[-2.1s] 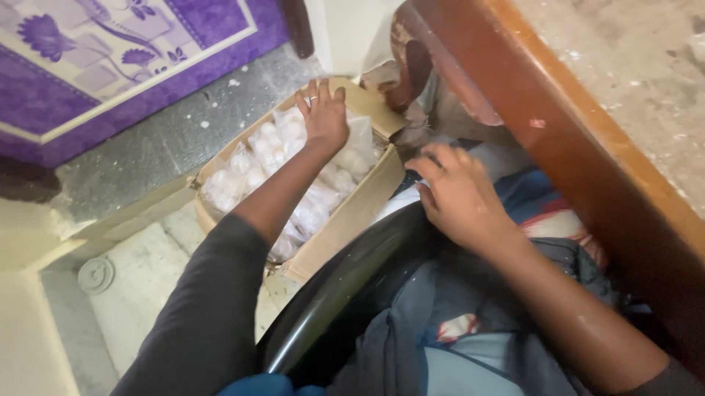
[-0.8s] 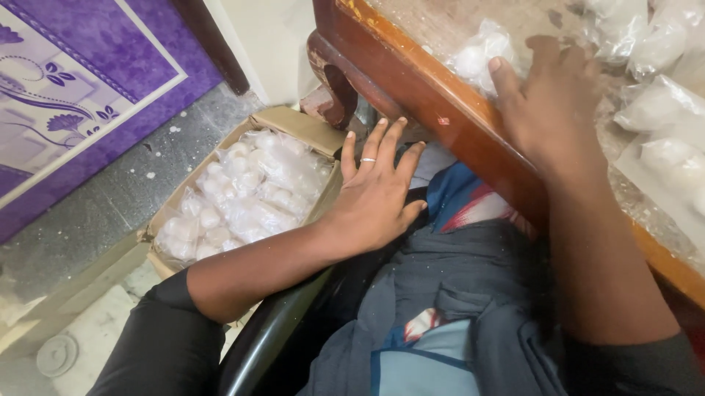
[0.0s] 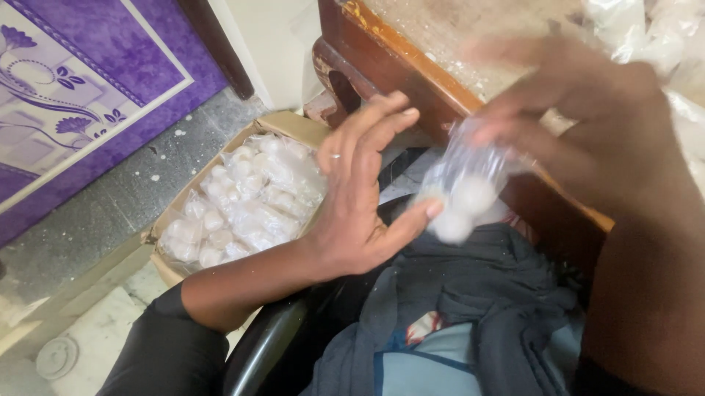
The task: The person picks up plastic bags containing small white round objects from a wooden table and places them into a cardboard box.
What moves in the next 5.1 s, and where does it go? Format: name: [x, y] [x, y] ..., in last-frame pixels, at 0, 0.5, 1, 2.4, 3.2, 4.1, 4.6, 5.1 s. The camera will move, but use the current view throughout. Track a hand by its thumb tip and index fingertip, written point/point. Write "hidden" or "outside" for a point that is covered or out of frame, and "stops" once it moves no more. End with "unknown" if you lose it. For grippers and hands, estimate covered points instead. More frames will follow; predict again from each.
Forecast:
small clear bag of white balls: [465, 187] [411, 196] [378, 163] [294, 203] hidden hidden hidden hidden
left hand: [430, 195]/[398, 116] [414, 168]/[424, 161] [366, 139]/[385, 132] [294, 200]/[284, 183] [324, 227]/[303, 177] [388, 225]/[392, 197] [390, 220]/[394, 195] [394, 202]/[400, 168]
right hand: [494, 129]/[489, 122] [412, 173]/[393, 146] [392, 183]/[375, 149] [349, 176]/[340, 164] [336, 200]/[319, 169] [558, 104]/[563, 93] unknown

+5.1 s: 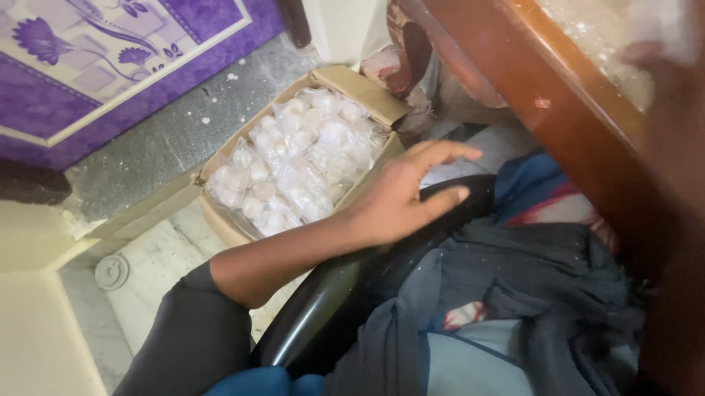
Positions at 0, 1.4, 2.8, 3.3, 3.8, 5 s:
clear bag of white round pieces: [661, 27] [334, 141] stops
left hand: [460, 197]/[473, 158] [338, 135]/[324, 132] [290, 168]/[236, 128] [304, 175]/[270, 147] [406, 124]/[400, 68] outside/[650, 9]
right hand: [649, 123]/[660, 90] [342, 145]/[339, 125] [360, 184]/[351, 170] [348, 180]/[331, 158] [422, 124]/[399, 81] [678, 103]/[699, 16]

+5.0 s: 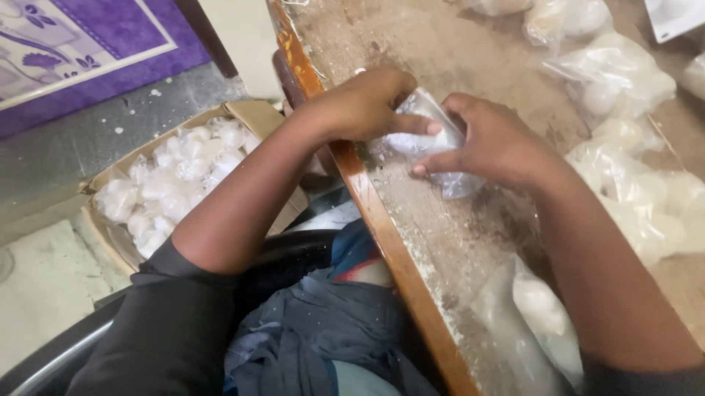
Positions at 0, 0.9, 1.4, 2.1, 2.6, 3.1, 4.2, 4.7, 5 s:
clear bag of white round pieces: [432, 141] [225, 82] [197, 165] [189, 167] hidden hidden hidden hidden hidden
clear zip bag of white and cream discs: [534, 321] [534, 321] [534, 321] [534, 321] [534, 321] [534, 321] [421, 160] [412, 131] [413, 105]
left hand: [434, 126]/[402, 104] [234, 109]/[237, 82] [182, 162]/[188, 168] [207, 183]/[175, 160] [243, 157]/[226, 134] [385, 205]/[403, 187] [391, 111]/[381, 93] [396, 147]/[398, 105] [387, 118]/[387, 77]
right hand: [418, 181]/[447, 114] [236, 88]/[214, 26] [214, 125]/[198, 97] [220, 128]/[206, 107] [252, 136]/[224, 116] [464, 260]/[443, 206] [408, 138]/[421, 105] [406, 158]/[411, 86] [428, 104]/[434, 82]

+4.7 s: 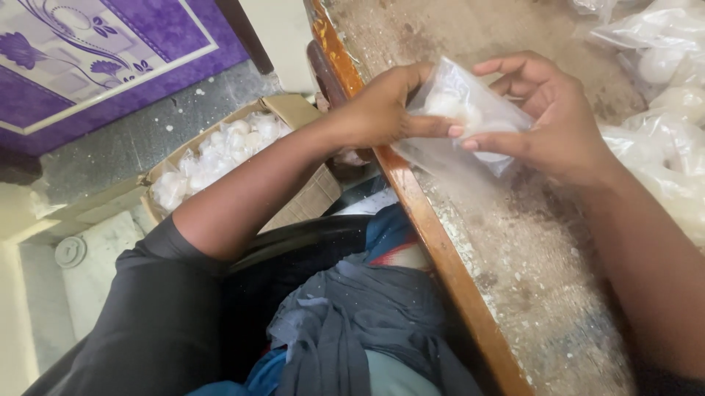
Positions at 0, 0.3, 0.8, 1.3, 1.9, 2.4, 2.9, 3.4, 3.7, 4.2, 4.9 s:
clear zip bag of white and cream discs: [463, 119] [467, 90] [456, 67] [463, 68] [448, 109] [470, 83] [407, 71] [236, 105] [215, 186] [215, 189] hidden
left hand: [456, 136]/[456, 91] [447, 105]/[445, 63] [396, 69]/[432, 30] [435, 66]/[439, 39] [435, 58]/[444, 63] [448, 69]/[429, 19] [398, 81]/[372, 19] [228, 107]/[212, 98] [201, 194]/[193, 194] [199, 208]/[165, 189] [250, 165]/[228, 162]
right hand: [468, 147]/[474, 70] [494, 89]/[499, 64] [481, 128]/[490, 51] [497, 78]/[494, 58] [475, 110]/[460, 93] [486, 90]/[470, 85] [424, 104]/[418, 67] [248, 135]/[235, 90] [266, 164]/[264, 147] [264, 161]/[261, 138] [291, 148]/[269, 114]

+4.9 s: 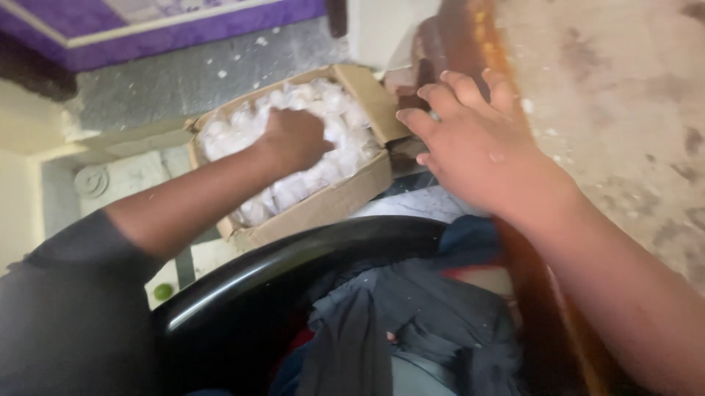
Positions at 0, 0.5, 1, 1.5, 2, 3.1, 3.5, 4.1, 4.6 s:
clear zip bag of large white discs: hidden hidden outside [678, 211] outside [684, 123] outside [683, 95] [647, 100]
left hand: [334, 150]/[308, 141] [653, 187]/[671, 160] outside outside/[687, 118] outside/[703, 116] [680, 111]/[678, 87] [677, 70]/[665, 69] [669, 77]/[676, 46] [619, 44]/[650, 40]
right hand: [425, 158]/[411, 114] outside outside outside outside outside/[703, 86] outside outside [659, 118]/[668, 87]

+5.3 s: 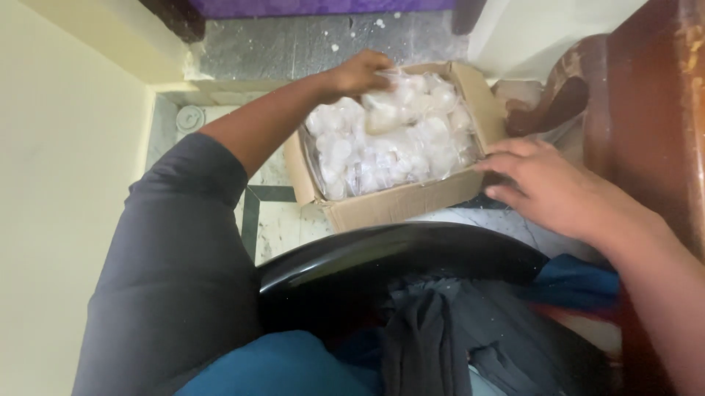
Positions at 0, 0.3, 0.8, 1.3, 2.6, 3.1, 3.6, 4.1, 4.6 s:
clear zip bag of large white discs: [388, 101] [369, 146] [374, 149] [374, 149] hidden hidden hidden hidden hidden
left hand: [395, 86]/[391, 82] [366, 133]/[363, 129] [362, 168]/[367, 141] [363, 204]/[371, 159] outside outside outside outside outside
right hand: [484, 191]/[474, 162] [481, 193]/[474, 163] [467, 182]/[459, 146] [445, 172]/[438, 116] outside outside outside outside outside

